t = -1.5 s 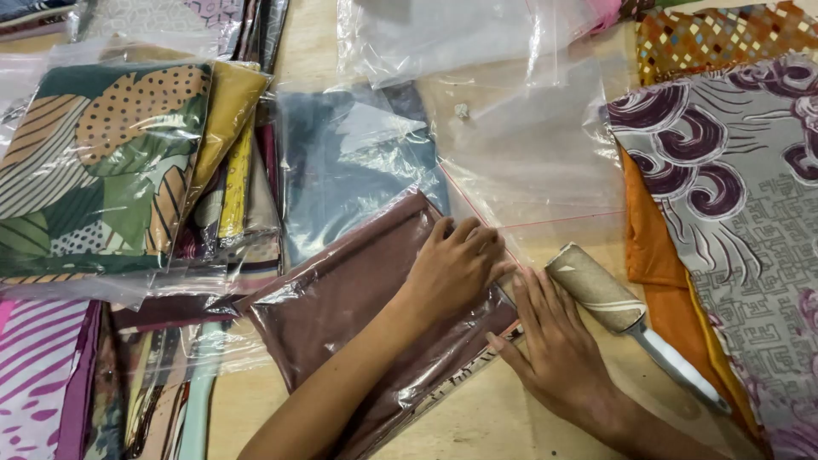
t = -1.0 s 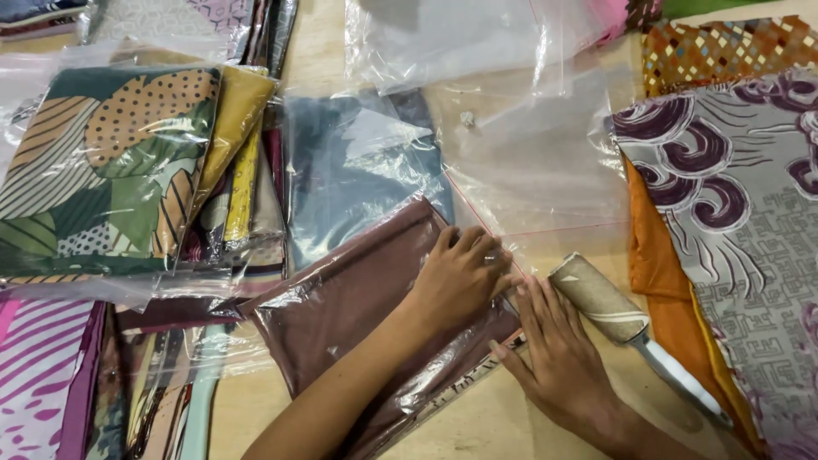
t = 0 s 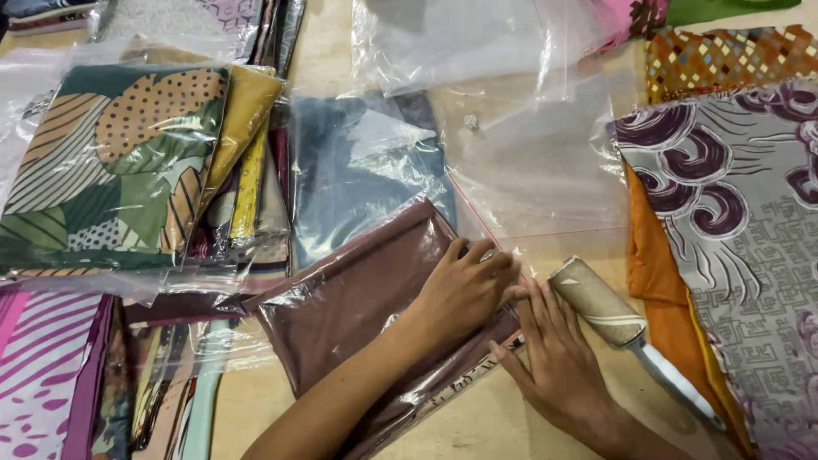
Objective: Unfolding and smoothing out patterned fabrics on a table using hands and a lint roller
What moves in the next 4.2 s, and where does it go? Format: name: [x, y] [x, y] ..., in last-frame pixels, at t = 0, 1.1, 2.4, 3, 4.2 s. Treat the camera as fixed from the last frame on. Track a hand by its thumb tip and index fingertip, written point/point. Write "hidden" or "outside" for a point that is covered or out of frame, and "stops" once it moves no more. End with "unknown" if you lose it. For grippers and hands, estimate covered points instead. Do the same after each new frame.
clear zip bag with folded maroon fabric: [383, 325] [382, 323] [384, 323] [384, 326] [395, 336]
left hand: [526, 294]/[512, 272] [543, 318]/[517, 286] [558, 345]/[531, 300] [556, 342]/[527, 306] [460, 200]/[436, 179]
right hand: [496, 348]/[516, 287] [496, 353]/[522, 293] [510, 375]/[540, 318] [520, 372]/[546, 310] [534, 347]/[553, 322]

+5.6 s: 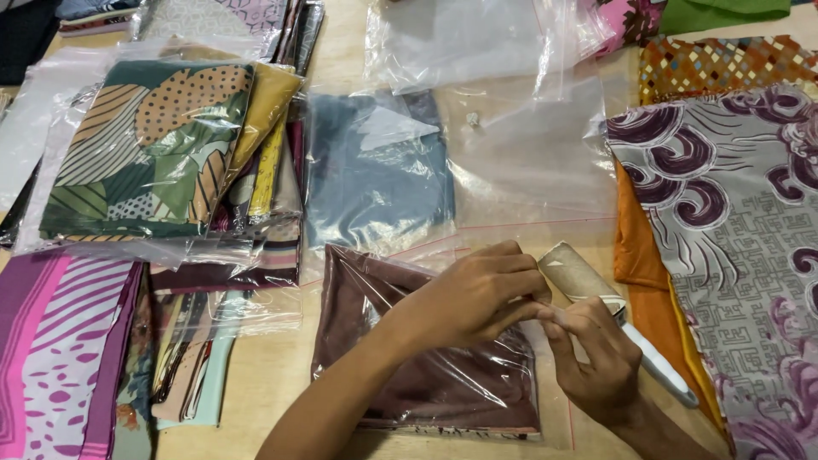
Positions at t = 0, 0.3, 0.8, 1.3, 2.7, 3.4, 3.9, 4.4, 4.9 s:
clear zip bag with folded maroon fabric: [428, 345] [428, 341] [428, 340] [429, 338] [427, 329] [432, 324] [450, 325] [493, 306] [543, 272]
left hand: [550, 309]/[535, 307] [540, 293]/[525, 282] [541, 310]/[533, 300] [534, 281]/[522, 276] [509, 276]/[510, 272] [485, 254]/[485, 247] [479, 236]/[475, 229] [453, 182]/[455, 173] [384, 90]/[391, 121]
right hand: [550, 322]/[547, 313] [539, 317]/[557, 334] [537, 323]/[554, 345] [540, 317]/[552, 310] [538, 319]/[551, 293] [544, 318]/[551, 303] [583, 305]/[592, 297] [656, 339]/[628, 279] [655, 304]/[657, 308]

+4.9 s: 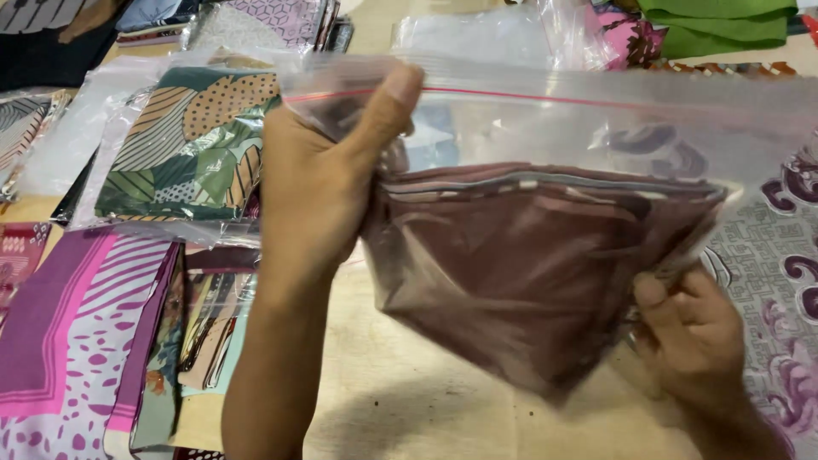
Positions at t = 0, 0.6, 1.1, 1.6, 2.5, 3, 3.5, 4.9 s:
clear zip bag with folded maroon fabric: [537, 243] [464, 302] [464, 300] [470, 300] [464, 296] [465, 297] [469, 296] [462, 297]
left hand: [411, 74]/[414, 103] [476, 275]/[460, 226] [471, 283]/[456, 240] [475, 248]/[480, 211] [469, 268]/[477, 230] [479, 310]/[467, 264] [465, 262]/[463, 234] [429, 261]/[396, 242]
right hand: [641, 285]/[643, 291] [476, 299]/[483, 245] [466, 313]/[476, 264] [462, 233]/[474, 201] [464, 241]/[475, 203] [478, 287]/[483, 250] [477, 287]/[485, 249] [469, 288]/[475, 258]

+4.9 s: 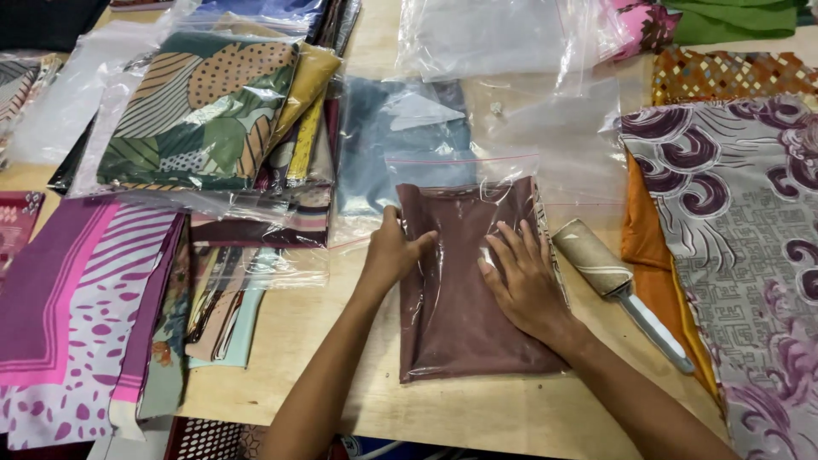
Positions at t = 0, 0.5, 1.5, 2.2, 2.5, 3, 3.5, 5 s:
clear zip bag with folded maroon fabric: [473, 275] [443, 253] [291, 134] [231, 128] [221, 126] [205, 114] [203, 114] [188, 115]
left hand: [441, 239]/[406, 220] [394, 210]/[368, 186] [197, 39]/[191, 36] [212, 95]/[178, 71] [211, 91]/[168, 56] [246, 96]/[218, 60] [246, 75]/[228, 40] [277, 134]/[262, 114]
right hand: [481, 265]/[488, 237] [489, 260]/[520, 228] [336, 84]/[332, 81] [268, 120]/[279, 112] [249, 135]/[254, 134] [252, 141]/[252, 140] [257, 137]/[259, 141] [287, 124]/[278, 133]

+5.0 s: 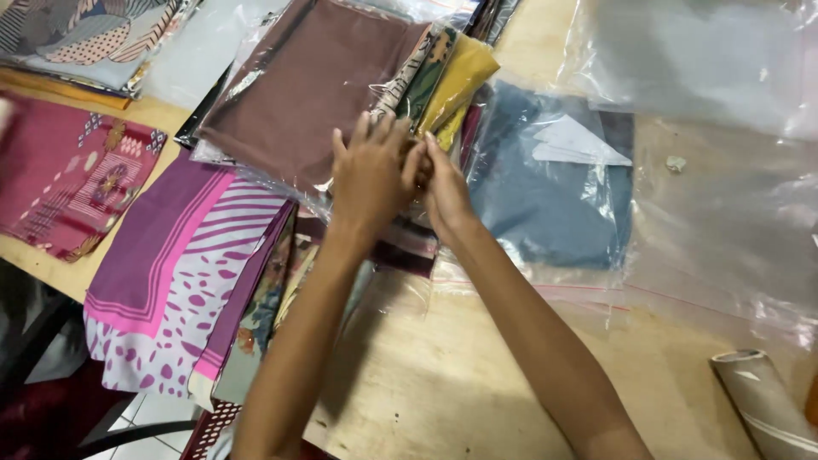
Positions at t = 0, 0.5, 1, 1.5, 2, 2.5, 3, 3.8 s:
lint roller with grey-white handle: [786, 437] [786, 437] [786, 437] [786, 437] [775, 429] [758, 394] [734, 366] [737, 365]
left hand: [421, 149]/[409, 122] [587, 227]/[596, 202] outside outside outside outside outside outside
right hand: [430, 134]/[414, 139] [586, 183]/[545, 190] outside outside outside outside outside outside

